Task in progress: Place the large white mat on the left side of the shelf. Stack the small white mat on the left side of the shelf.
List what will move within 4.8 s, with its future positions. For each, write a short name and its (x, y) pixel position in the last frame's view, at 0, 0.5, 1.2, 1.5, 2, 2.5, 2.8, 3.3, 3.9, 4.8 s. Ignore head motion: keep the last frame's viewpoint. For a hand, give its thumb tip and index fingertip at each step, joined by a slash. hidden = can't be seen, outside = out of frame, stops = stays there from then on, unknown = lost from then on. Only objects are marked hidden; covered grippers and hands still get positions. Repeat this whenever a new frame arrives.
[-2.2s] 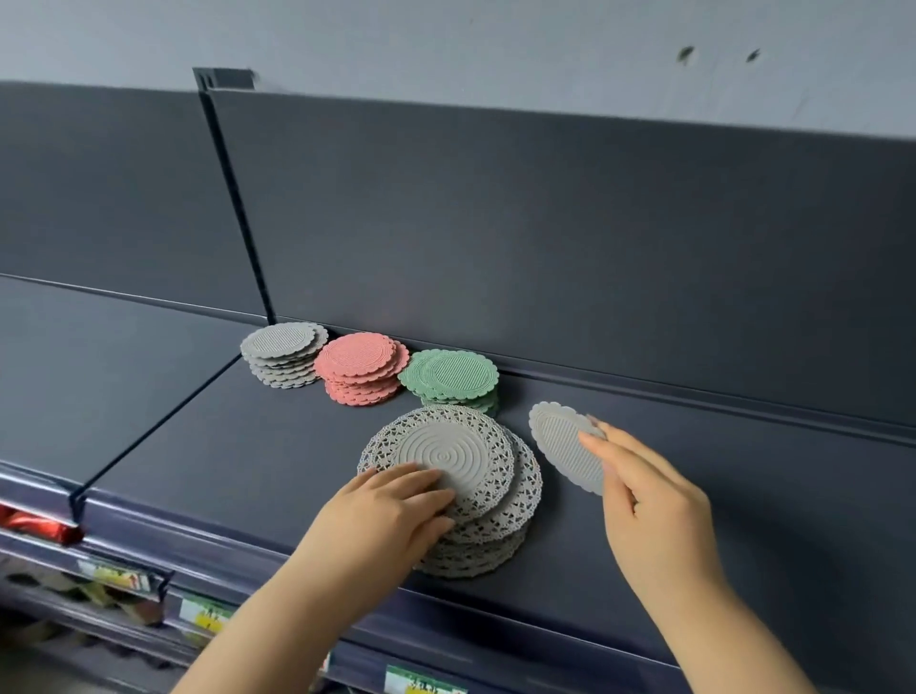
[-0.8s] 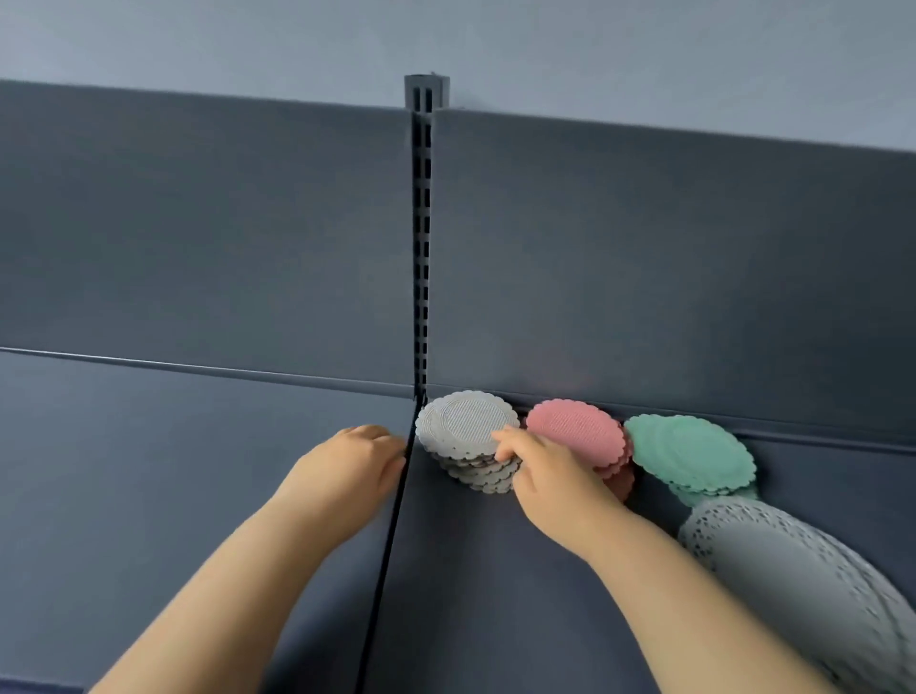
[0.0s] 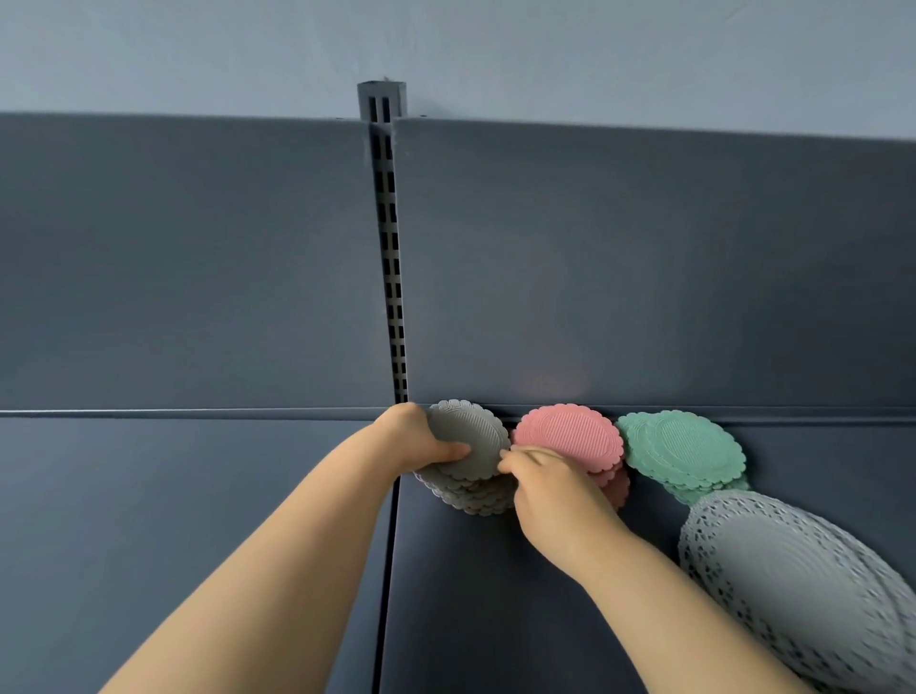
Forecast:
stack of small white scalloped mats: (467, 454) (473, 449) (450, 458) (437, 478) (351, 527) outside outside outside outside outside
left hand: (467, 449)/(426, 437) (474, 446)/(433, 410) (448, 473)/(424, 422) (433, 502)/(413, 454) (339, 548)/(295, 514) outside outside outside outside outside
right hand: (525, 473)/(494, 450) (533, 470)/(498, 450) (483, 497)/(519, 418) (469, 504)/(474, 465) (395, 542)/(393, 513) outside outside outside outside outside

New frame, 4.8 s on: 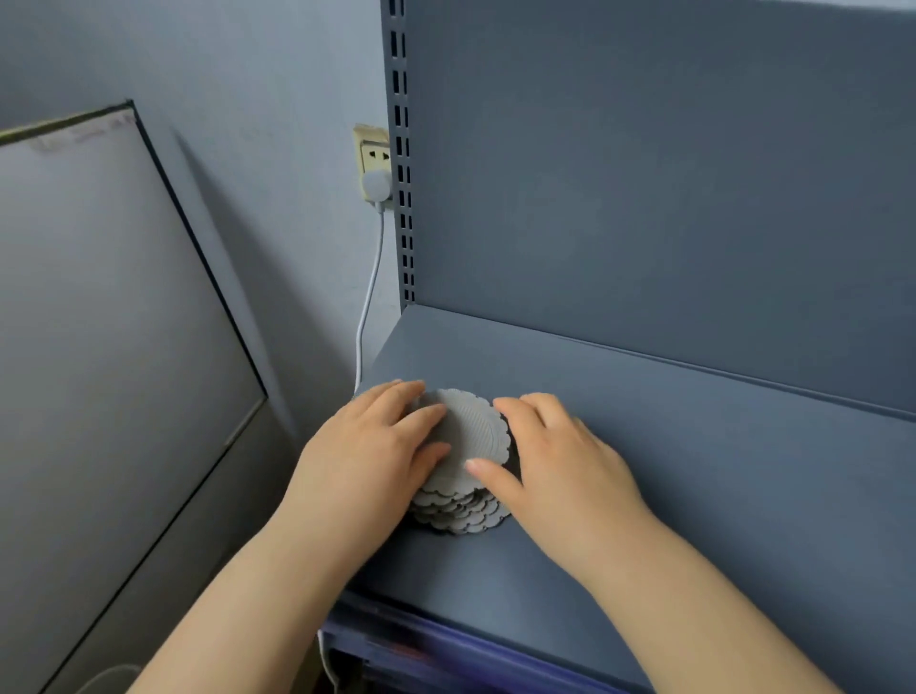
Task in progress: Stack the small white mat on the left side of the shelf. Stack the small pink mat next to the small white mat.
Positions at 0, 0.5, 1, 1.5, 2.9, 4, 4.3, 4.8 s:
stack of small white scalloped mats: (462, 458) (432, 445) stops
left hand: (440, 443)/(428, 423) (751, 590)/(722, 540) outside outside outside outside outside outside
right hand: (463, 448)/(490, 384) outside/(817, 515) unknown

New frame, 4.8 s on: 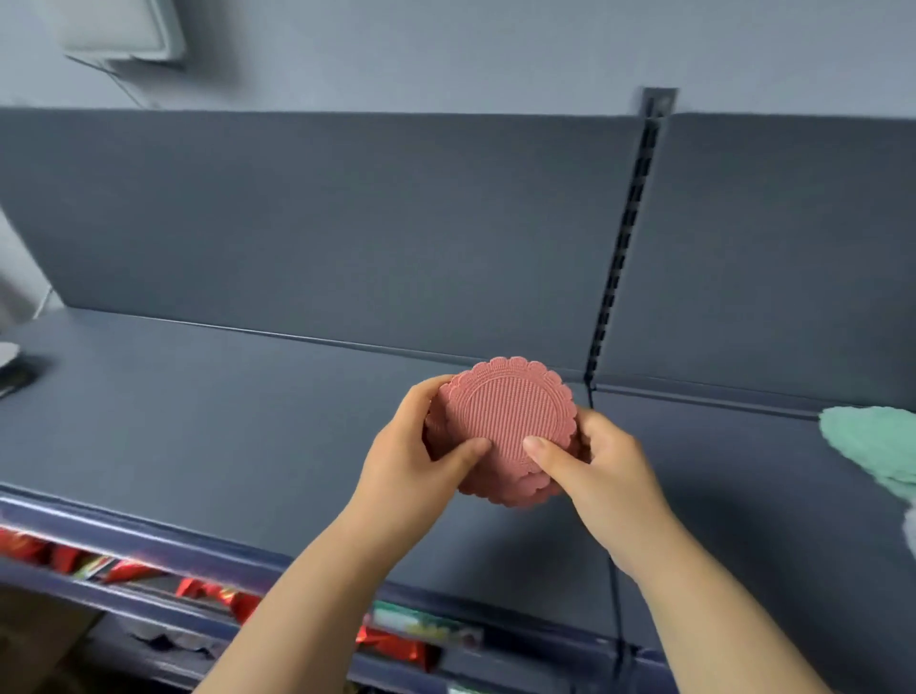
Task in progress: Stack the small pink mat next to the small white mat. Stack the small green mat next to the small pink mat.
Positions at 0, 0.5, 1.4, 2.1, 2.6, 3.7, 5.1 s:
stack of small pink mats: (505, 428) (280, 421) (80, 353) (1, 382) outside (20, 404) (20, 404)
left hand: (488, 440)/(473, 384) (299, 439)/(266, 397) (112, 371)/(88, 322) (44, 376)/(67, 333) (30, 411)/(51, 402) (398, 690)/(427, 642) (896, 477)/(879, 453)
right hand: (526, 440)/(530, 414) (337, 433)/(350, 408) (144, 370)/(164, 371) (46, 382)/(80, 380) (43, 384)/(102, 334) outside/(473, 623) outside

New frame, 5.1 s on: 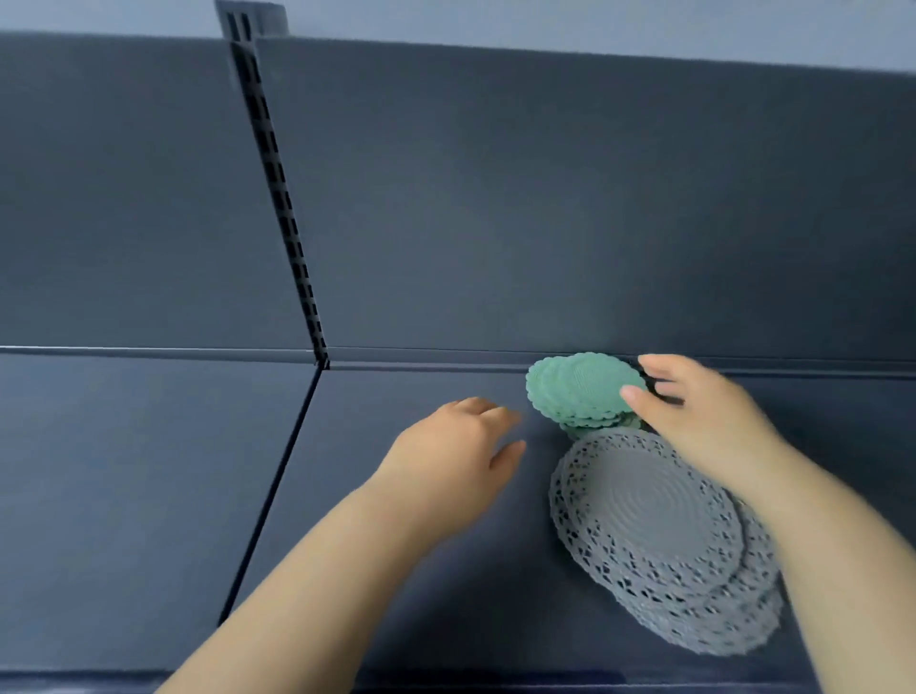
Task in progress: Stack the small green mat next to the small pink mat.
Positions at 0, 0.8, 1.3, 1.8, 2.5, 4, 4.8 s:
stack of small green mats: (584, 392) (593, 385) (593, 374) (508, 335) outside outside outside
left hand: (517, 434)/(524, 408) (604, 397)/(556, 384) (583, 381)/(545, 363) (480, 357)/(457, 322) outside outside outside
right hand: (618, 391)/(631, 356) (596, 401)/(612, 398) (596, 392)/(608, 370) (512, 359)/(542, 302) outside outside outside

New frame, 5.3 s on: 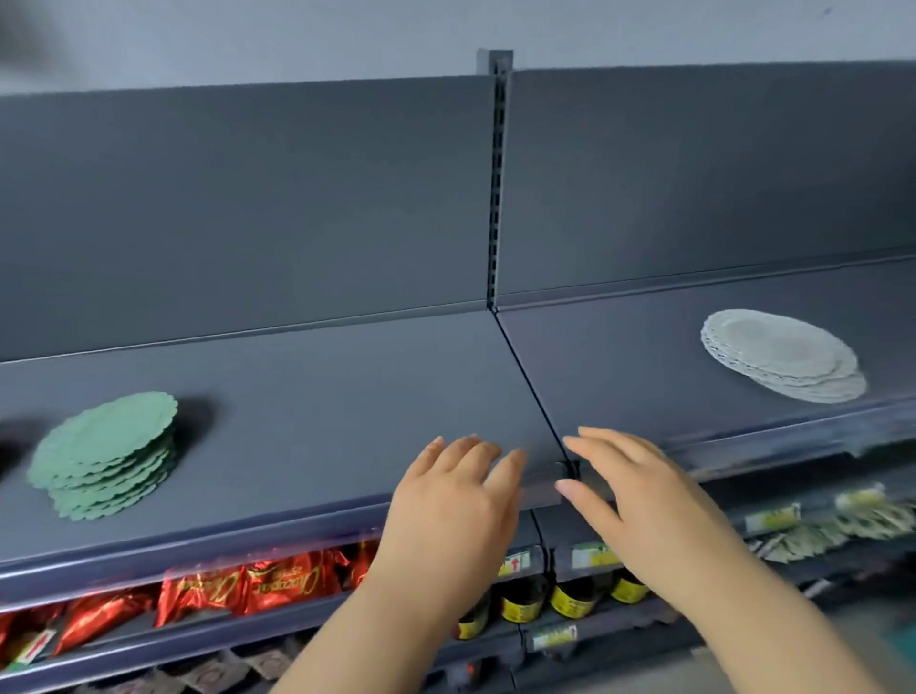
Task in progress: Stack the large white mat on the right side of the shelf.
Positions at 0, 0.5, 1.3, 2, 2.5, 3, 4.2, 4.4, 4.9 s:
stack of large white lace mats: (781, 353) (781, 353) (781, 353) (792, 349) (797, 303) (690, 314) (429, 397) (424, 398) (388, 390)
left hand: (507, 488)/(513, 468) (583, 400)/(583, 393) (777, 353)/(746, 361) (776, 352)/(743, 332) (793, 336)/(704, 293) (658, 340)/(605, 285) (399, 381)/(367, 353) (397, 384)/(385, 384) (185, 380)/(206, 380)
right hand: (557, 475)/(555, 421) (628, 409)/(619, 373) (825, 330)/(809, 309) (803, 322)/(793, 324) (839, 289)/(831, 266) (719, 303)/(713, 285) (446, 383)/(462, 324) (409, 372)/(401, 334) (182, 372)/(177, 330)

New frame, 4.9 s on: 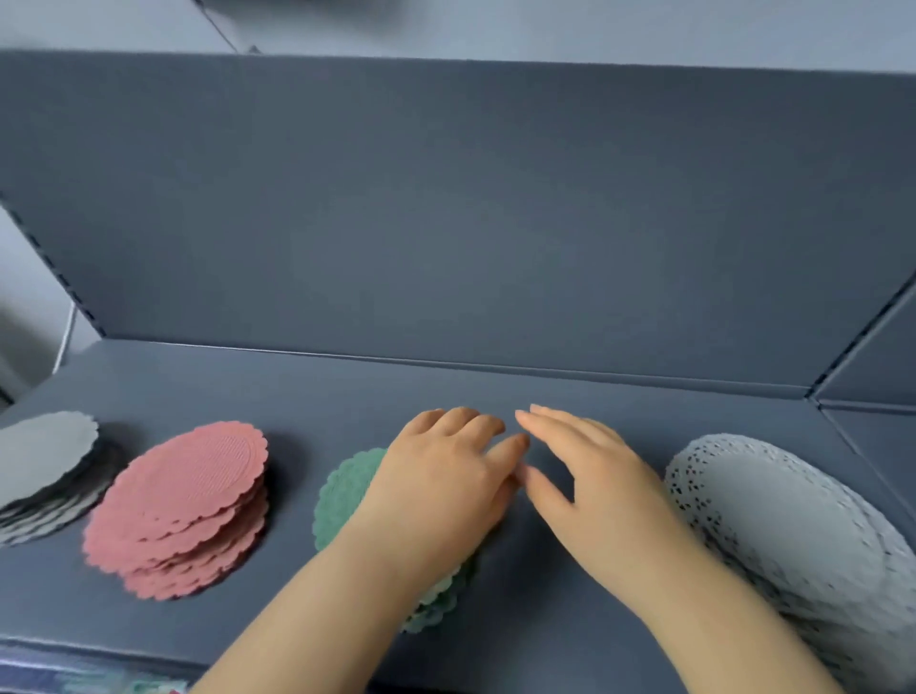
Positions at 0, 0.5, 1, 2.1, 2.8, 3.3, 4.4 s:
stack of small white scalloped mats: (50, 475) (50, 475) (50, 475) (74, 476) outside (38, 451) (22, 453)
left hand: (506, 466)/(505, 456) (373, 513)/(377, 491) (195, 533)/(209, 517) (20, 462)/(17, 376) outside outside outside
right hand: (513, 460)/(505, 396) (388, 507)/(391, 442) (257, 528)/(268, 457) outside/(100, 434) outside outside outside

